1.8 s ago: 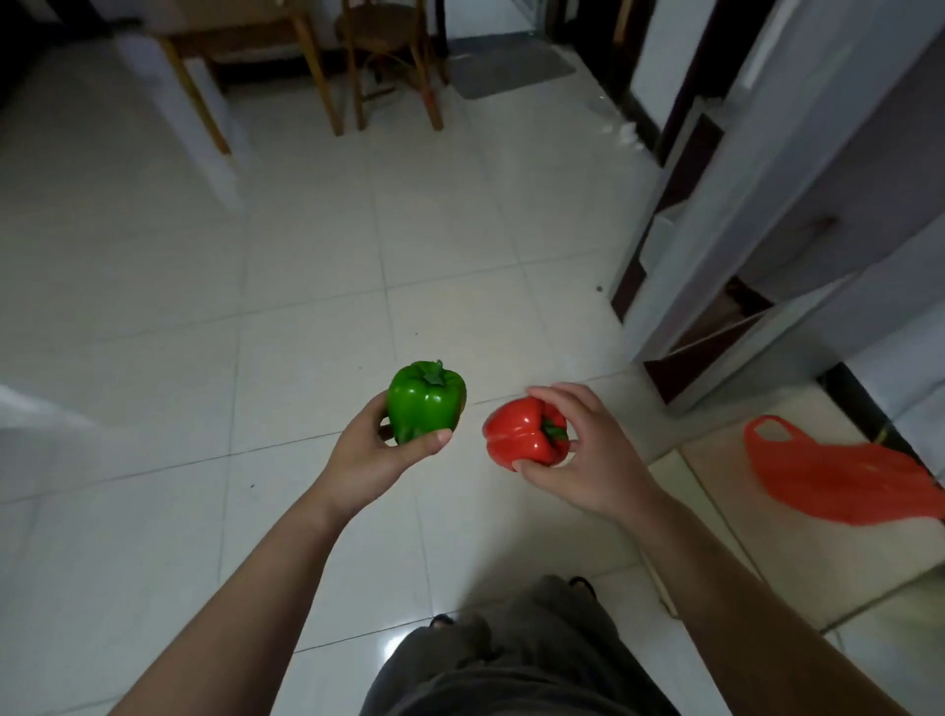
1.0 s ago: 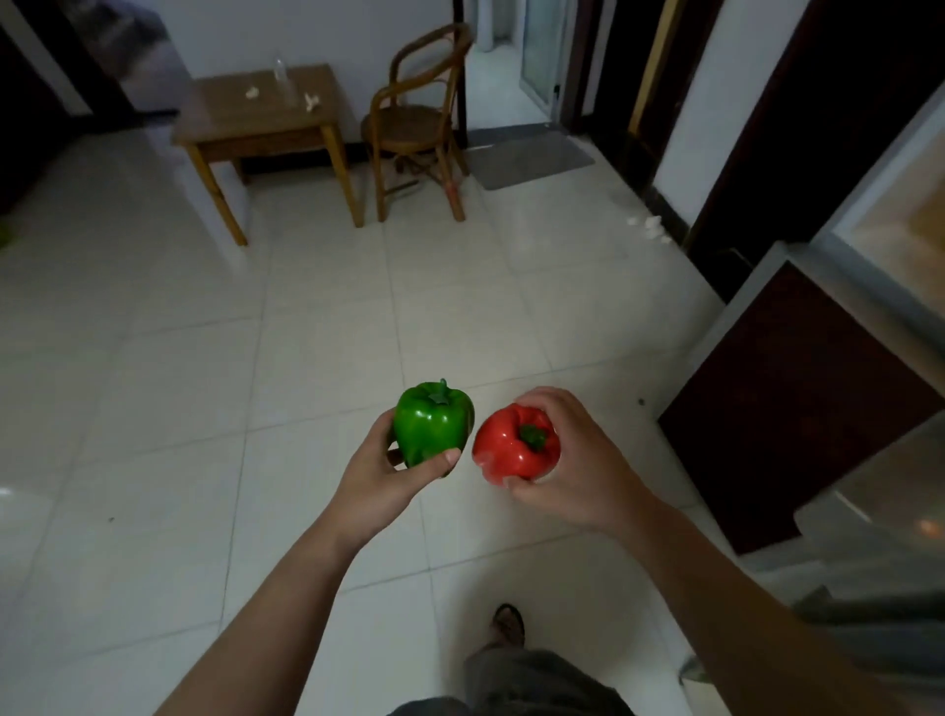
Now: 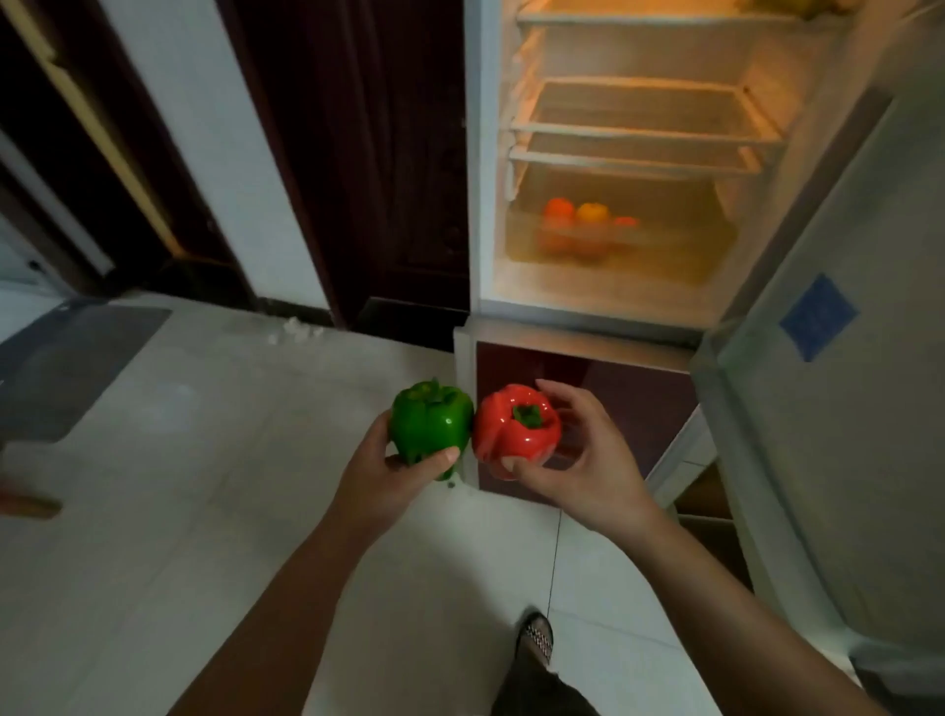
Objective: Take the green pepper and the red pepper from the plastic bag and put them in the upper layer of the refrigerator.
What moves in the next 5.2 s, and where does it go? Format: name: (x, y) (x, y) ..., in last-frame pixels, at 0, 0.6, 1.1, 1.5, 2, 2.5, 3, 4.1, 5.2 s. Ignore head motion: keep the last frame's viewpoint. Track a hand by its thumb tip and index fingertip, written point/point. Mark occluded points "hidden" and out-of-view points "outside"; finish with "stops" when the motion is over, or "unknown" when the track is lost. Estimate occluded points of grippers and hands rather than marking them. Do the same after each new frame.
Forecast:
green bell pepper: (431, 422) (535, 214) (590, 68) outside outside outside outside stops
red bell pepper: (517, 428) (604, 162) (640, 42) outside outside outside outside outside outside
left hand: (458, 455)/(429, 408) (554, 231)/(529, 198) (609, 84)/(590, 58) outside outside outside outside outside (591, 186)/(589, 162)
right hand: (503, 465)/(533, 385) (583, 228)/(619, 177) (629, 106)/(666, 70) outside outside outside outside outside (631, 199)/(656, 168)

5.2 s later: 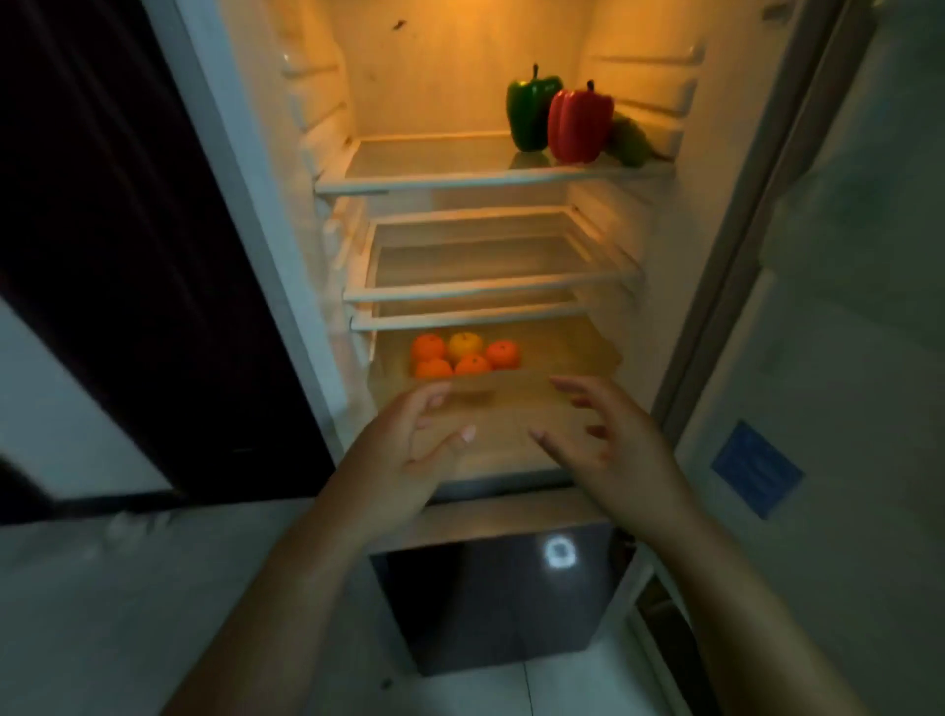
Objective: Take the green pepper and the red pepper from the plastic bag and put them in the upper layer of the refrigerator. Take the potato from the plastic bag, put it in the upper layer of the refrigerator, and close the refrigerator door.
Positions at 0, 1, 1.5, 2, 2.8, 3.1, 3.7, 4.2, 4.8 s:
red plastic bag: hidden hidden hidden (836, 592) (836, 592) (836, 592) (836, 592) (855, 595) (856, 610)
left hand: (470, 425)/(456, 378) outside unknown
right hand: (528, 430)/(546, 379) outside unknown

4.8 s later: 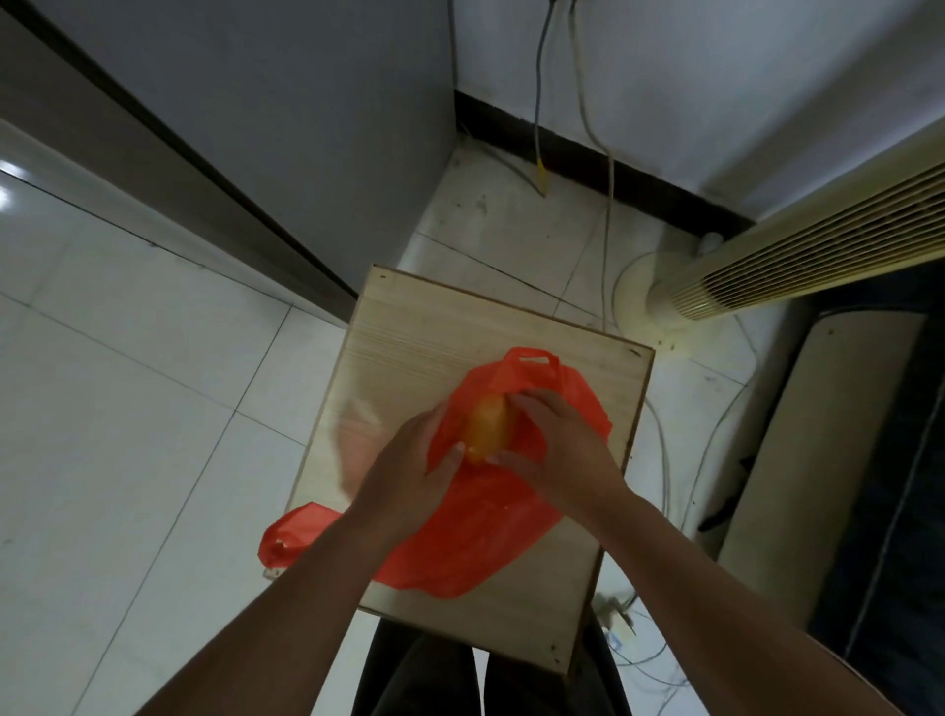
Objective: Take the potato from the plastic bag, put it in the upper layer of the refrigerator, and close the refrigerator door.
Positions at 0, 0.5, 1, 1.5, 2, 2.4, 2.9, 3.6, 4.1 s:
yellow potato: (489, 427) (463, 425) (491, 480) (491, 491) (470, 498) (382, 696) hidden hidden hidden
red plastic bag: (472, 502) (452, 509) (434, 562) (421, 562) (402, 566) (372, 618) stops
left hand: (464, 438)/(457, 390) (443, 435)/(444, 394) (432, 443)/(437, 407) (404, 507)/(405, 459) (382, 504)/(385, 452) (357, 538)/(370, 465) unknown
right hand: (488, 449)/(508, 385) (457, 464)/(488, 380) (477, 514)/(519, 416) (476, 519)/(522, 434) (460, 520)/(517, 432) (400, 650)/(494, 500) unknown

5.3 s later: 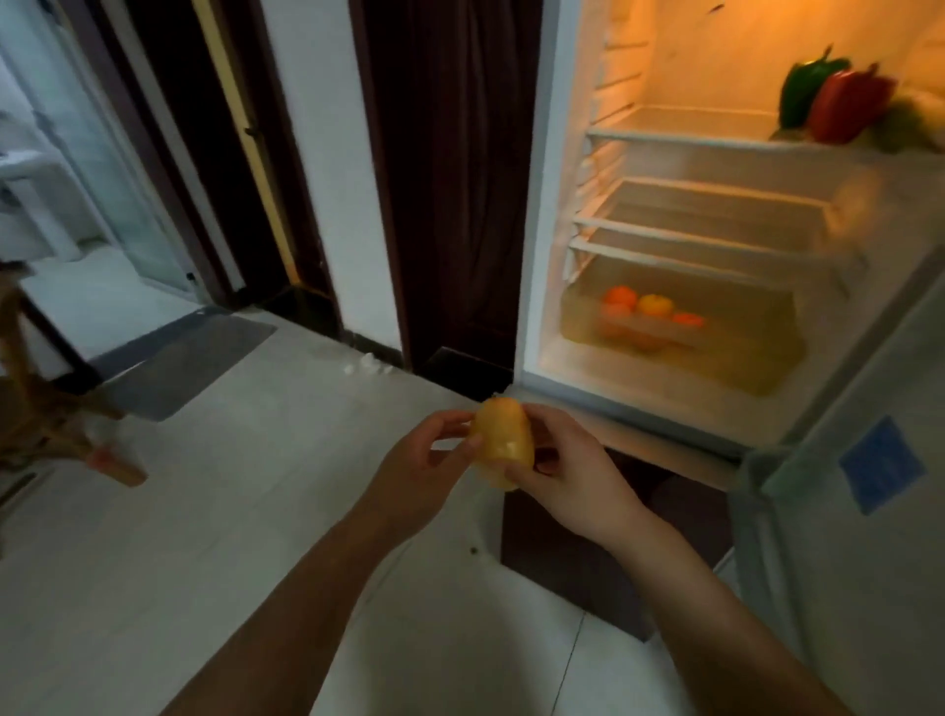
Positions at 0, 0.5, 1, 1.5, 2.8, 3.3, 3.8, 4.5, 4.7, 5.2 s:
yellow potato: (502, 440) (617, 305) (743, 162) (767, 104) stops
left hand: (480, 434)/(478, 411) (565, 278)/(579, 261) (661, 142)/(675, 123) (703, 114)/(704, 107) (701, 122)/(699, 125) (701, 124)/(699, 129) (666, 148)/(676, 141) (538, 278)/(569, 270) (529, 315)/(559, 305) (722, 609)/(762, 584)
right hand: (493, 461)/(511, 403) (593, 313)/(628, 269) (716, 170)/(764, 120) (749, 113)/(784, 62) (745, 118)/(779, 67) (733, 169)/(758, 135) (718, 192)/(743, 152) (621, 366)/(658, 323) (620, 408)/(661, 367) outside

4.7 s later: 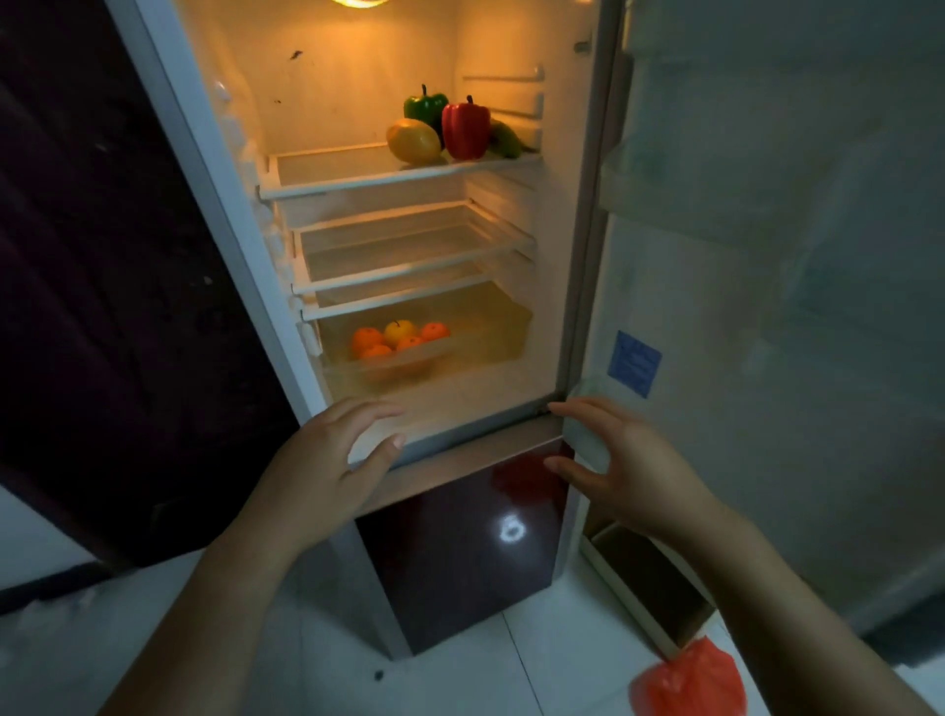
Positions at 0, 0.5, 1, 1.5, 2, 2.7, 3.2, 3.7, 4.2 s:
dark red refrigerator door: (783, 281) (783, 281) (783, 281) (812, 286) (793, 293) (512, 267) (434, 211) (424, 174) (437, 169)
left hand: (406, 436)/(416, 402) (765, 560)/(753, 514) outside outside outside (482, 569)/(403, 452) (280, 372)/(205, 315) (319, 352)/(280, 276) (315, 348)/(283, 267)
right hand: (546, 460)/(544, 399) outside/(916, 564) outside outside outside (498, 605)/(530, 446) (410, 380)/(422, 282) (403, 339)/(416, 251) (411, 324)/(419, 246)

